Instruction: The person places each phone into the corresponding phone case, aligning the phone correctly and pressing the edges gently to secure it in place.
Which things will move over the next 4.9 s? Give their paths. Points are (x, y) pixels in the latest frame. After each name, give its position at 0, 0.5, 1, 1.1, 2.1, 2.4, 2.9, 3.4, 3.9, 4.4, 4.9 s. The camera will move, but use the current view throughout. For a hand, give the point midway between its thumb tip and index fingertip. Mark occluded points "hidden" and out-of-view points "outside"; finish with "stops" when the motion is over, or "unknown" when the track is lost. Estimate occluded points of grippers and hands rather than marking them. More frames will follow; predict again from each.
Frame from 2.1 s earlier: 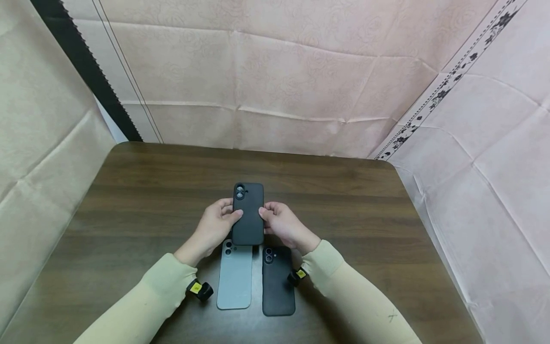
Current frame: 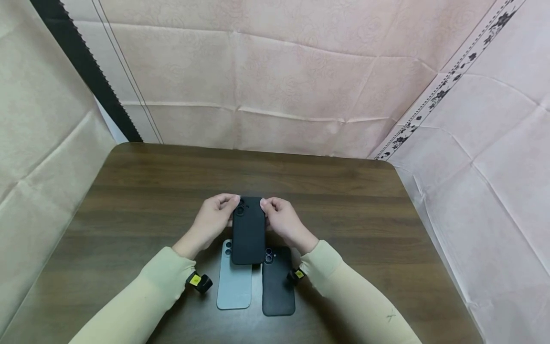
phone in black case: (248, 230) (248, 229) (249, 231) (250, 231) (251, 226) (251, 225) (249, 216) (250, 217) (255, 208) (252, 206) (247, 199)

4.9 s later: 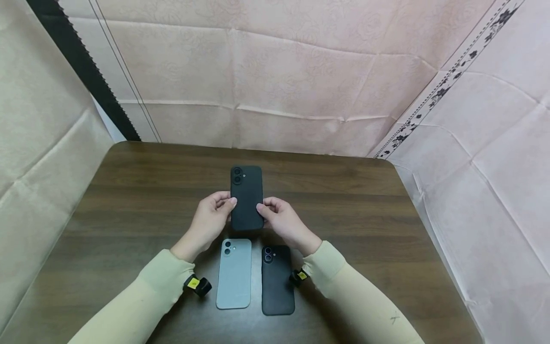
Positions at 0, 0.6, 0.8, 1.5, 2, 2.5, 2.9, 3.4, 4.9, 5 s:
phone in black case: (247, 198) (245, 196) (244, 195) (241, 192) (240, 192) (245, 187) (244, 185) (248, 188) (247, 205) (246, 206)
left hand: (234, 197) (232, 195) (231, 193) (228, 192) (229, 193) (239, 206) (238, 205) (240, 207) (236, 201) (235, 201)
right hand: (254, 207) (252, 214) (251, 213) (250, 218) (251, 216) (252, 211) (252, 210) (256, 197) stops

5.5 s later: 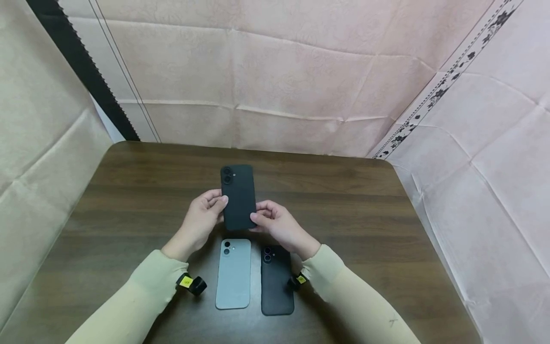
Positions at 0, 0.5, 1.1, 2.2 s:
phone in black case: (239, 197) (233, 207) (199, 241) (183, 274)
left hand: (227, 195) (220, 204) (188, 234) (184, 252)
right hand: (248, 213) (244, 213) (213, 226) (194, 258)

